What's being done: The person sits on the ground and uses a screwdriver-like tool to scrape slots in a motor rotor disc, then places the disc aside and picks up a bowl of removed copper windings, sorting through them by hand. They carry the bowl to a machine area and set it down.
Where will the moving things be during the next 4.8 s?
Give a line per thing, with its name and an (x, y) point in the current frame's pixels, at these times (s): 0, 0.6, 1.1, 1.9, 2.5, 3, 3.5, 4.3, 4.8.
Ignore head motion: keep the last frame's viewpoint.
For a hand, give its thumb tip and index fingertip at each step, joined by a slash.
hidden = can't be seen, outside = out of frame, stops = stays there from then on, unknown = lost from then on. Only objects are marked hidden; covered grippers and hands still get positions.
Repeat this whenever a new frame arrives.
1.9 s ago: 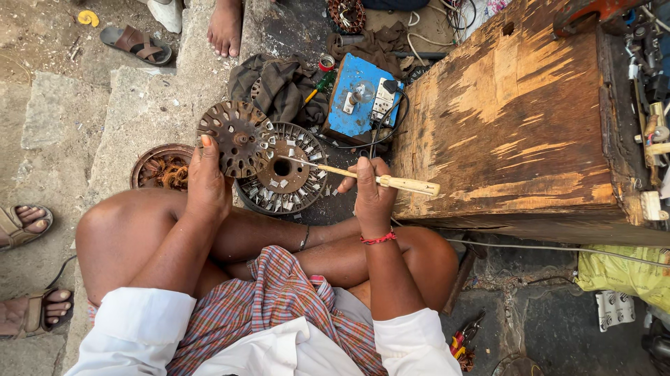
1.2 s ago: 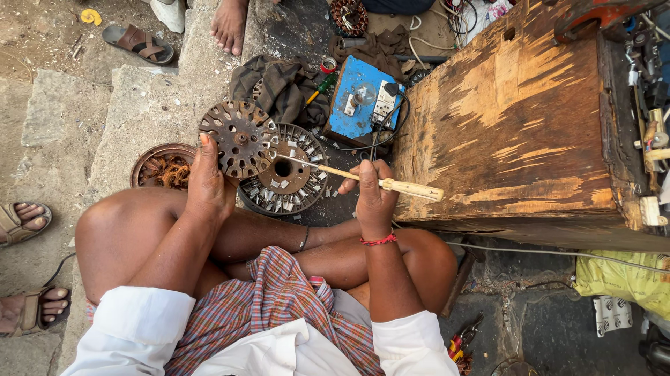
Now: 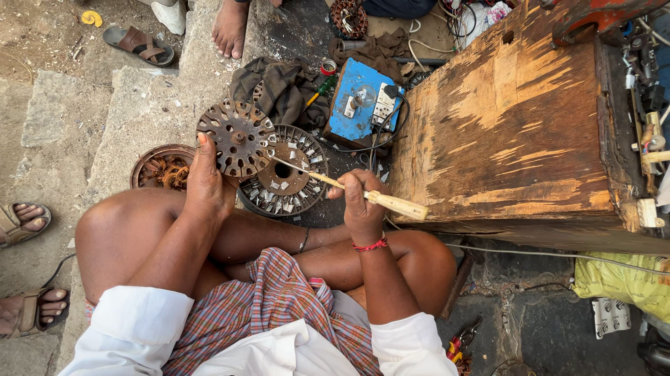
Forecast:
slotted metal rotor disc: (237, 139) (229, 135) (225, 134) (250, 143) (241, 144) (237, 141) (241, 140) (241, 140) (254, 148)
long screwdriver with cream handle: (348, 188) (333, 192) (315, 199) (335, 186) (306, 205) (309, 205) (336, 184) (338, 179) (300, 175)
left hand: (200, 137)/(226, 127) (199, 136)/(212, 128) (199, 134)/(211, 126) (234, 144)/(241, 134) (225, 142)/(230, 135) (220, 140)/(226, 132) (223, 139)/(228, 130) (232, 141)/(231, 134) (241, 148)/(244, 140)
right hand: (351, 177)/(343, 181) (333, 181)/(326, 186) (309, 192)/(309, 194) (328, 173)/(322, 178) (281, 203)/(291, 193) (288, 203)/(296, 193) (334, 178)/(325, 174) (346, 174)/(335, 171) (293, 173)/(293, 161)

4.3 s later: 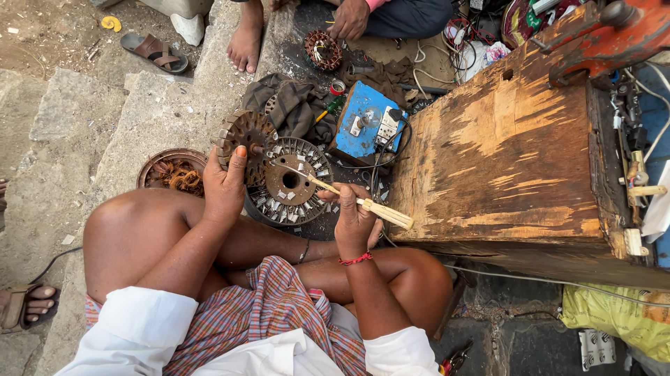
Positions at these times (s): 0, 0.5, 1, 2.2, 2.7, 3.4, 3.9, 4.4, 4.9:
slotted metal rotor disc: (249, 148) (261, 157) (266, 157) (264, 167) (273, 170) (261, 166) (252, 157) (254, 158) (260, 155)
long screwdriver with cream handle: (340, 193) (305, 186) (307, 196) (301, 193) (299, 191) (391, 190) (366, 195) (352, 202) (365, 194)
left hand: (241, 149)/(240, 142) (249, 157)/(252, 149) (248, 156)/(254, 144) (241, 164)/(250, 152) (258, 176)/(262, 165) (238, 162)/(249, 151) (227, 151)/(240, 141) (229, 152)/(241, 143) (244, 160)/(250, 145)
right hand: (348, 189)/(338, 185) (298, 184)/(299, 173) (299, 189)/(301, 175) (295, 193)/(301, 188) (298, 193)/(305, 189) (405, 178)/(382, 179) (370, 187)/(356, 187) (350, 197)/(339, 194) (368, 194)/(357, 190)

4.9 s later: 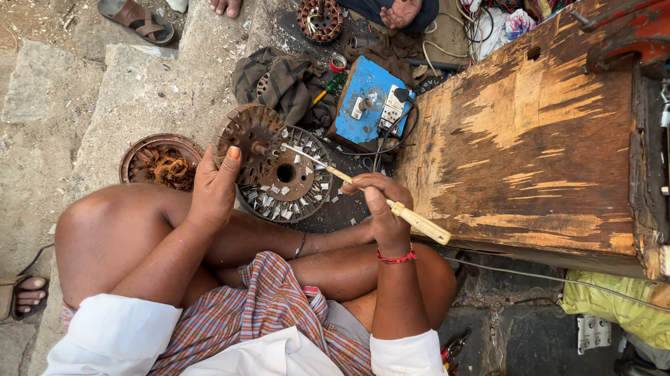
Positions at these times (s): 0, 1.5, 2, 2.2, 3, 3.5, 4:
slotted metal rotor disc: (251, 145) (274, 161) (252, 151) (256, 153) (237, 139) (236, 139) (241, 141)
long screwdriver with cream handle: (365, 189) (302, 191) (391, 183) (395, 186) (358, 177) (341, 193) (357, 183)
left hand: (234, 151)/(241, 134) (247, 165)/(259, 152) (223, 150)/(238, 131) (228, 150)/(244, 135) (209, 138)/(221, 123) (209, 136)/(222, 125) (215, 137)/(228, 122)
right hand: (368, 189)/(356, 184) (292, 179)/(295, 172) (376, 166)/(371, 174) (403, 171)/(379, 179) (365, 172)/(351, 166) (339, 190)/(331, 188) (358, 178)/(348, 176)

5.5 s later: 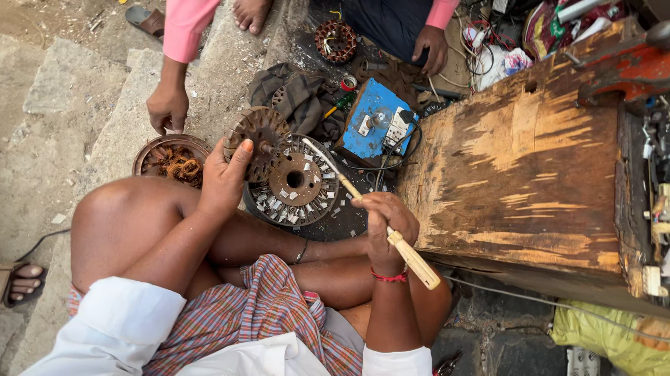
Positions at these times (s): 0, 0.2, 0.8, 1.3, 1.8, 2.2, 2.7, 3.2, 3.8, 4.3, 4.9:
slotted metal rotor disc: (260, 144) (260, 144) (260, 149) (260, 149) (260, 151) (283, 164) (264, 155) (273, 162) (264, 165) (245, 160) (236, 169)
long screwdriver with cream handle: (370, 209) (364, 201) (358, 203) (357, 202) (353, 195) (372, 200) (366, 199) (371, 205) (344, 211) (366, 226) (319, 291)
left hand: (247, 143)/(252, 135) (244, 144)/(252, 134) (242, 147)/(250, 135) (242, 148)/(249, 134) (251, 156)/(253, 144) (269, 171)/(275, 156) (249, 156)/(257, 143) (260, 169)/(264, 155) (258, 175)/(256, 158) (227, 163)/(232, 148) (210, 165)/(222, 152)
right hand: (372, 210)/(366, 203) (365, 198)/(359, 194) (355, 201)/(349, 197) (354, 199)/(348, 195) (363, 189)/(351, 185) (373, 187)/(360, 184) (369, 196)/(359, 191) (367, 193)/(354, 191) (328, 189)/(320, 188) (364, 206)/(352, 209) (297, 286)/(307, 284)

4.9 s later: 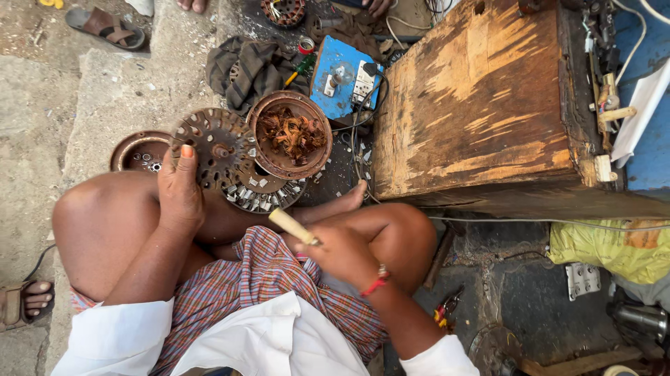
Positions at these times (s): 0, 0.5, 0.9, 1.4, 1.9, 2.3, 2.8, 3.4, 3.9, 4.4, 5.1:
slotted metal rotor disc: (214, 148) (241, 164) (249, 167) (244, 166) (247, 171) (234, 168) (227, 145) (228, 139) (223, 137) stops
long screwdriver with cream handle: (309, 238) (292, 229) (292, 229) (292, 229) (292, 229) (292, 229) (287, 220) (340, 171) (321, 172) (319, 174) (304, 196)
left hand: (186, 149)/(196, 135) (212, 161)/(228, 148) (224, 170)/(235, 153) (206, 157)/(232, 148) (209, 158)/(243, 154) (193, 152)/(224, 144) (190, 142)/(211, 132) (201, 135)/(214, 127) (198, 136)/(206, 128) (194, 138)/(201, 125) (203, 140)/(204, 126)
right hand: (297, 247)/(307, 244) (286, 168)/(285, 156) (286, 164)/(280, 159) (299, 161)/(286, 161) (293, 171)/(284, 167) (292, 166)/(287, 166) (282, 231)/(300, 222) (343, 175)/(343, 171) (323, 172)/(318, 168) (318, 169)/(314, 166) (284, 176)/(286, 173)

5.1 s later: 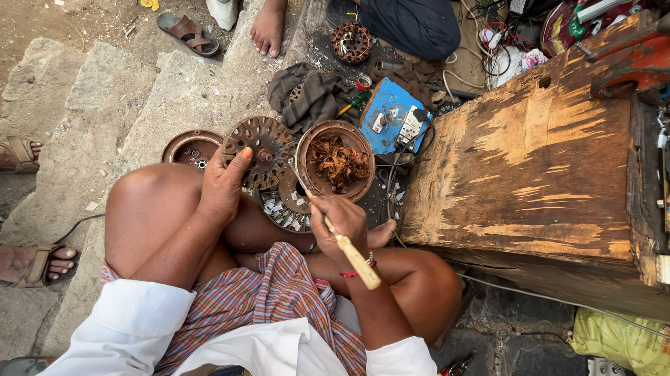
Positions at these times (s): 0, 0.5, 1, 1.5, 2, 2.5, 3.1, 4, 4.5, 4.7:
long screwdriver with cream handle: (335, 232) (361, 209) (347, 217) (340, 223) (341, 220) (362, 215) (358, 218) (353, 215) (348, 216) (347, 216)
left hand: (245, 151)/(249, 137) (244, 150)/(246, 135) (235, 148)/(239, 136) (230, 148)/(233, 138) (237, 154)/(243, 142) (232, 148)/(238, 138) (235, 149)/(240, 141) (232, 147)/(238, 138) (228, 147)/(233, 136) (226, 147)/(232, 137)
right hand: (313, 202)/(315, 199) (349, 193)/(343, 189) (331, 203)/(328, 200) (320, 208)/(320, 202) (320, 202)/(316, 198) (346, 200)/(342, 195) (341, 206)/(337, 203) (339, 203)/(333, 200) stops

